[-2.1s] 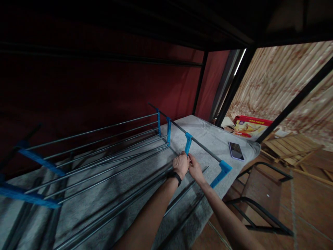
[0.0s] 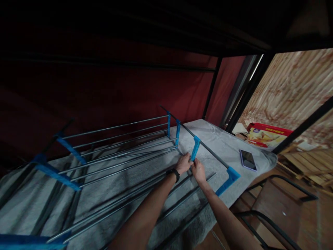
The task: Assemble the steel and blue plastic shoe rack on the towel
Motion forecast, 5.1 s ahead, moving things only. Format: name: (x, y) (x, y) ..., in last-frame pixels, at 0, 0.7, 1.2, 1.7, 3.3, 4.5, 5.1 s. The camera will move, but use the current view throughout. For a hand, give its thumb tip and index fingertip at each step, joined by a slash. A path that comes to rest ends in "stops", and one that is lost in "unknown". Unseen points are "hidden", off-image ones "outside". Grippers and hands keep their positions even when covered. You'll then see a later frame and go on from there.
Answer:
steel and blue plastic shoe rack: (130, 165) (131, 157) (131, 157) (131, 158) (132, 158) stops
steel rod: (120, 201) (132, 187) stops
steel rod: (120, 155) (118, 154) (113, 155) (115, 155) (113, 154) hidden (118, 161)
left hand: (192, 162)/(192, 158) (161, 146)/(165, 144) (161, 142)/(167, 139) (161, 142)/(167, 138) (172, 144)/(177, 141) unknown
right hand: (193, 163)/(190, 162) (180, 147)/(179, 141) (177, 137)/(178, 135) (176, 135)/(177, 135) (176, 138)/(176, 138) stops

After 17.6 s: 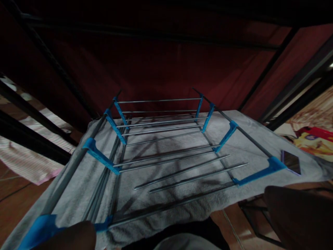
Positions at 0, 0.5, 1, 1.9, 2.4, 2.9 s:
steel rod: (162, 126) (162, 126) (155, 133) stops

